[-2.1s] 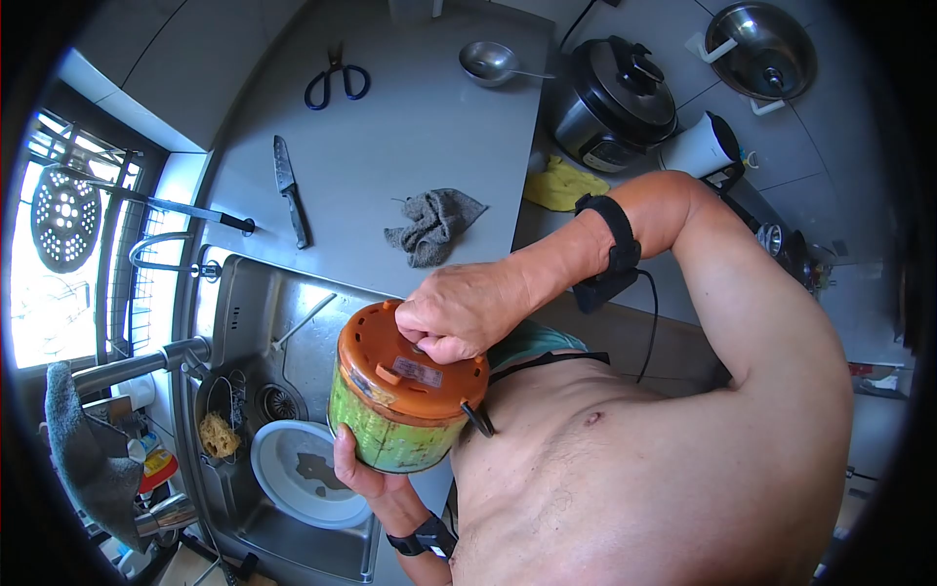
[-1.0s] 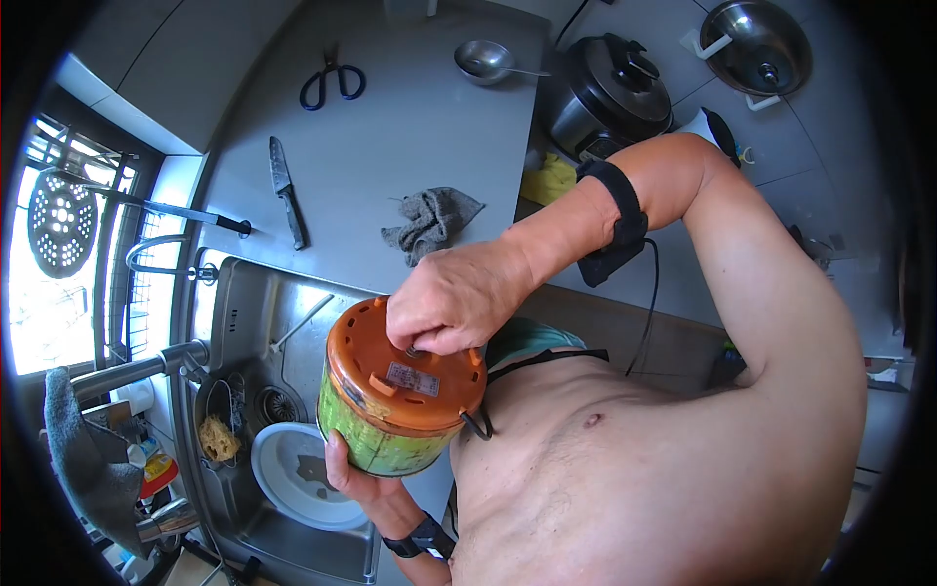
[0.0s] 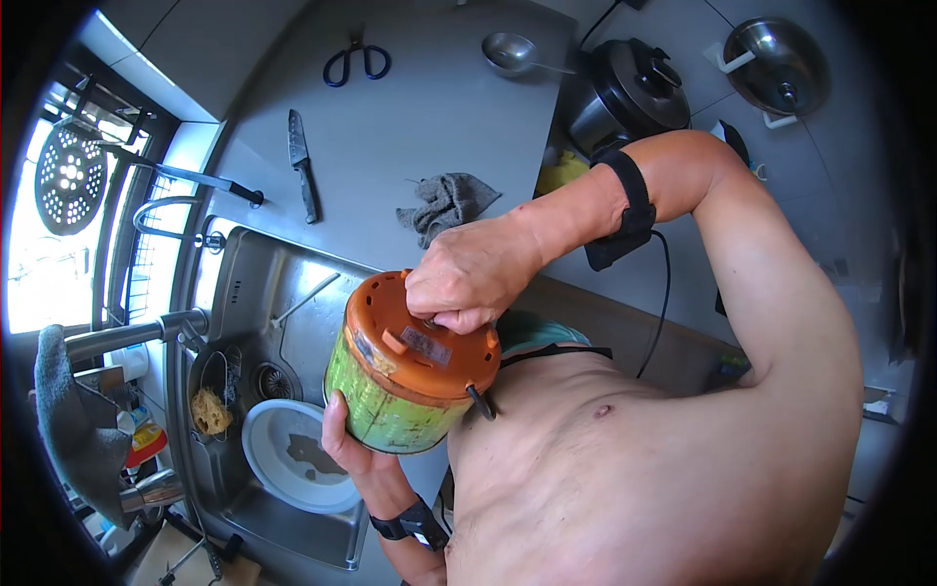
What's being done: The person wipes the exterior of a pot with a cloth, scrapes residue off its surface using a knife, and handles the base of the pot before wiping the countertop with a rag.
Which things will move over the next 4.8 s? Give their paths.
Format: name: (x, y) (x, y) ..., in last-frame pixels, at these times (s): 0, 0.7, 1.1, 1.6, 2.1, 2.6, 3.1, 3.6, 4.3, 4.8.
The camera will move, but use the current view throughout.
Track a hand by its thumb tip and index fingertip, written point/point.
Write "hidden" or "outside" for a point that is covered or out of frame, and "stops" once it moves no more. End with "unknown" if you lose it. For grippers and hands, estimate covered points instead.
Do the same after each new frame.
green and orange pot: (411, 362) (402, 356) (404, 356) (410, 357) (408, 356) (411, 357) (393, 352) (383, 350) (387, 358) (411, 357)
left hand: (329, 399)/(347, 360) (345, 408)/(336, 354) (317, 399)/(333, 361) (322, 398)/(337, 360) (317, 399)/(332, 360) (318, 402)/(334, 360) (320, 406)/(325, 360) (340, 416)/(321, 354) (338, 430)/(320, 381) (315, 407)/(331, 364)
right hand: (447, 321)/(450, 305) (438, 314)/(456, 318) (436, 314)/(435, 304) (445, 312)/(446, 299) (440, 314)/(448, 298) (445, 315)/(452, 299) (442, 313)/(445, 302) (440, 306)/(447, 306) (428, 311)/(446, 324) (445, 319)/(450, 303)

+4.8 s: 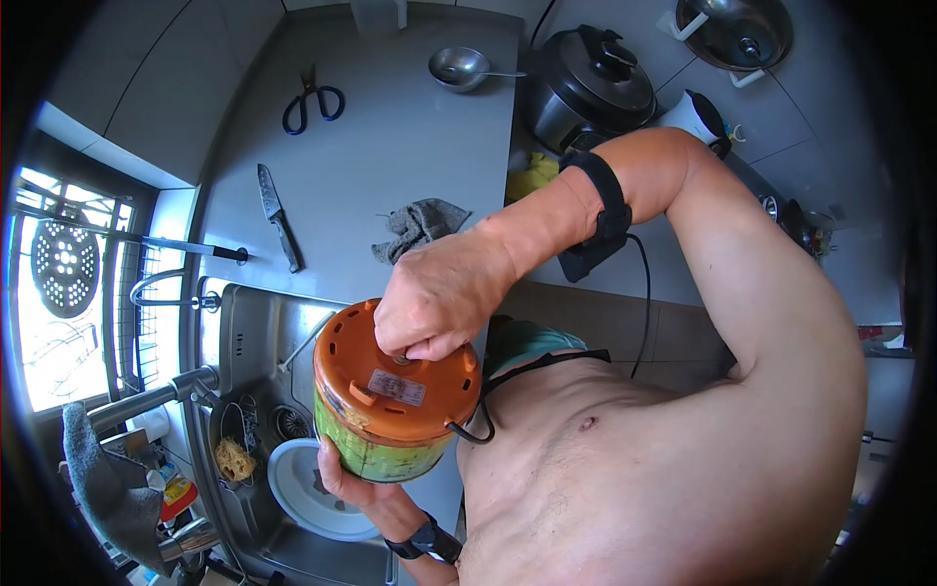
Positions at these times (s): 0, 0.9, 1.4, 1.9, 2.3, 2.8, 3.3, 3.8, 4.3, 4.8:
green and orange pot: (395, 391) (383, 392) (370, 399) (393, 393) (399, 397) (387, 394) (369, 398) (376, 413) (375, 394) (391, 396)
left hand: (319, 446)/(328, 405) (321, 453)/(322, 409) (372, 468)/(332, 430) (317, 449)/(326, 407) (321, 450)/(330, 409) (316, 454)/(326, 411) (355, 470)/(316, 425) (447, 492)/(428, 472) (328, 459)/(318, 414) (319, 458)/(325, 414)
right hand: (416, 355)/(417, 339) (412, 354)/(422, 338) (405, 356)/(423, 363) (419, 352)/(418, 338) (425, 361)/(425, 342) (421, 354)/(420, 337) (406, 354)/(419, 349) (423, 358)/(448, 370) (420, 331)/(412, 324) (423, 362)/(423, 352)

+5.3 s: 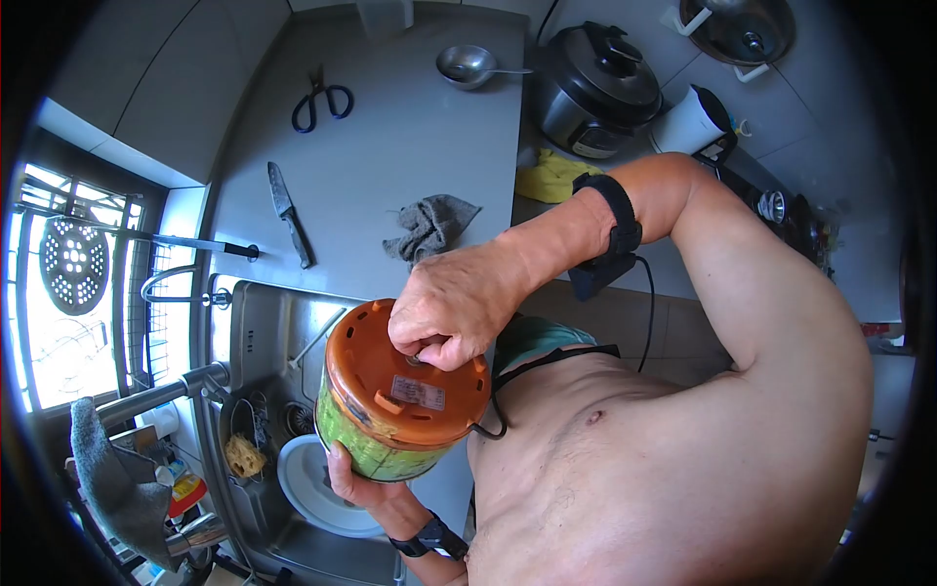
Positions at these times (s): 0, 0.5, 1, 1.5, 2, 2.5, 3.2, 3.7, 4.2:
green and orange pot: (401, 390) (395, 391) (375, 391) (367, 392) (385, 414) (428, 412) (377, 406) (398, 410) (402, 406)
left hand: (328, 452)/(336, 409) (325, 454)/(334, 409) (330, 464)/(308, 415) (382, 471)/(327, 423) (455, 492)/(441, 466) (439, 504)/(446, 470) (344, 478)/(329, 428) (342, 474)/(347, 428) (338, 462)/(345, 418)
right hand: (432, 352)/(438, 340) (428, 353)/(433, 340) (420, 350)/(420, 338) (418, 349)/(424, 347) (429, 351)/(443, 373) (463, 335)/(454, 388) (437, 360)/(433, 352) (419, 367)/(415, 362) (417, 362)/(419, 353)

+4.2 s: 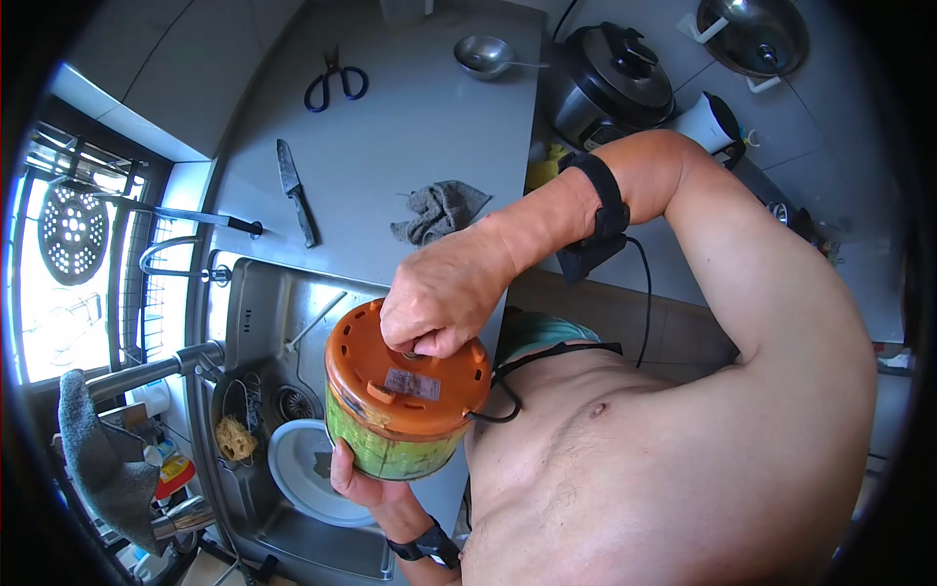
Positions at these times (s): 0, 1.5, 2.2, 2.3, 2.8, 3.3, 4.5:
green and orange pot: (406, 390) (383, 380) (377, 383) (379, 385) (385, 389) (386, 388) (375, 385)
left hand: (334, 447)/(344, 402) (346, 453)/(326, 394) (394, 456)/(347, 409) (400, 457)/(351, 411) (431, 462)/(394, 427) (429, 462)/(393, 427) (335, 435)/(331, 392)
right hand: (426, 344)/(428, 334) (426, 335)/(424, 321) (431, 345)/(426, 334) (430, 347)/(426, 335) (433, 351)/(447, 352) (427, 342)/(441, 359) (409, 380)/(413, 356)

